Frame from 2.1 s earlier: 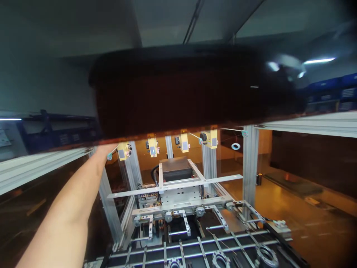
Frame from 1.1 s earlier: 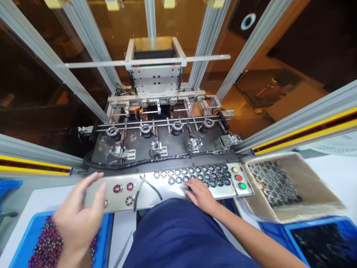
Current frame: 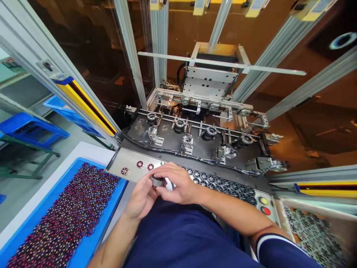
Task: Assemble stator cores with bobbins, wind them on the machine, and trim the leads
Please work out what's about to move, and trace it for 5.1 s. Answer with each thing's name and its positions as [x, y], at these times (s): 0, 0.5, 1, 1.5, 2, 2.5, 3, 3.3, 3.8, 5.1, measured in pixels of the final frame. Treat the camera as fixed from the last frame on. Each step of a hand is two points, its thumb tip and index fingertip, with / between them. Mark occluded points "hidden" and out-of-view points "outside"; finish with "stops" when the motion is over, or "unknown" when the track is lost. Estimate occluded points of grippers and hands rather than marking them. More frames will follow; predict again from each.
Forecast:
stator core with black bobbin: [158, 181] [158, 170] [156, 174] [151, 112] [151, 116] stops
stator core with black bobbin: [176, 167] [176, 167] [176, 167] [176, 167] [176, 167] [176, 167] [176, 167] [177, 167] [163, 175] [179, 120]
left hand: [150, 176]/[161, 169] [157, 174]/[157, 166] [155, 181]/[161, 172] [130, 166]/[121, 159] [132, 164]/[125, 158] [133, 164]/[126, 158] [128, 167]/[118, 160] [140, 168]/[130, 158] [160, 170]/[165, 167] [132, 160]/[126, 156]
right hand: [155, 191]/[153, 178] [163, 178]/[159, 170] [162, 182]/[162, 185] [151, 113]/[153, 116] [149, 118]/[150, 115] unknown

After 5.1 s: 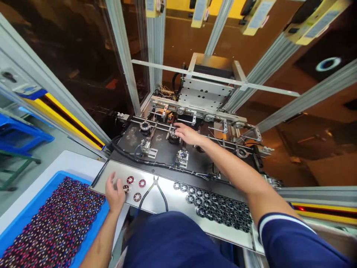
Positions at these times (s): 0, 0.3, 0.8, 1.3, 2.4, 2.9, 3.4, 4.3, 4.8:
stator core with black bobbin: [177, 185] [177, 185] [177, 185] [177, 185] [174, 192] [162, 208] [166, 212] [208, 142] [207, 143]
stator core with black bobbin: [190, 199] [190, 199] [190, 199] [190, 199] hidden hidden hidden [192, 198] [183, 200]
left hand: [120, 178]/[115, 172] [121, 179]/[113, 173] [122, 178]/[115, 172] [123, 177]/[116, 171] [162, 202]/[160, 195] [157, 206]/[162, 190] [163, 213]/[164, 199] [183, 210]/[192, 200] [179, 207]/[183, 202]
right hand: [174, 135]/[174, 139] [172, 135]/[171, 132] [171, 136]/[171, 133] [185, 140]/[173, 136] [173, 201]/[173, 192] [162, 218]/[159, 205] [172, 216]/[167, 220] [210, 143]/[209, 145] [207, 144]/[207, 144]

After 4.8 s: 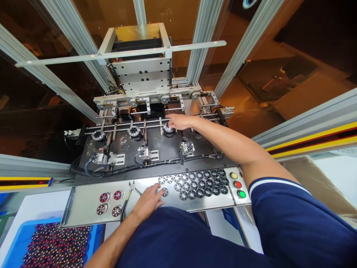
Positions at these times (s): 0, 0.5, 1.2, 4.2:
stator core with black bobbin: [165, 192] [157, 193] [127, 218] [204, 123]
left hand: [162, 201]/[164, 195] [159, 198]/[158, 196] [126, 228]/[121, 212] unknown

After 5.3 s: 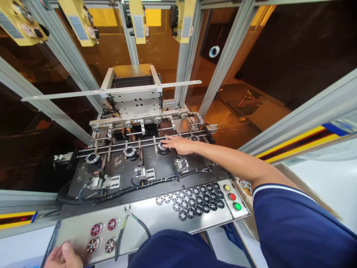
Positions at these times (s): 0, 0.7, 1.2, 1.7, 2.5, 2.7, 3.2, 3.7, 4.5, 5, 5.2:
left hand: [73, 244]/[67, 240] [78, 237]/[73, 235] [84, 173]/[82, 163] [96, 169]/[95, 159] [82, 178]/[68, 166] [67, 220]/[56, 213] [86, 234]/[78, 228] [91, 230]/[88, 225] [73, 250]/[68, 243] unknown
right hand: [178, 148]/[162, 147] [145, 154]/[129, 153] [141, 156]/[128, 154] [138, 155]/[126, 154] [218, 198]/[219, 185] [234, 220]/[239, 208] [231, 217]/[237, 206] [228, 205]/[231, 194] [227, 207]/[231, 195] unknown

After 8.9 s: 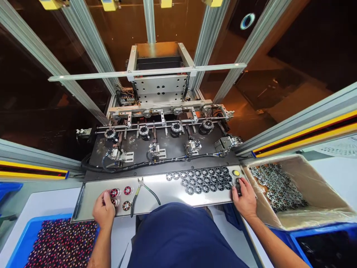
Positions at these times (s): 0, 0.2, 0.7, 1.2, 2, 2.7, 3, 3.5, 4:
left hand: [107, 193]/[108, 192] [107, 194]/[109, 191] [107, 193]/[109, 191] [108, 192]/[107, 191] [109, 192]/[108, 192] [109, 192]/[107, 191] [109, 192]/[107, 192] [109, 192]/[108, 192] [92, 207]/[96, 202]
right hand: [233, 187]/[237, 178] [233, 187]/[237, 178] [233, 187]/[238, 178] [233, 187]/[237, 178] [233, 187]/[237, 179] [233, 189]/[237, 180] [237, 191]/[240, 181] [243, 190]/[240, 183] [143, 139]/[139, 135]

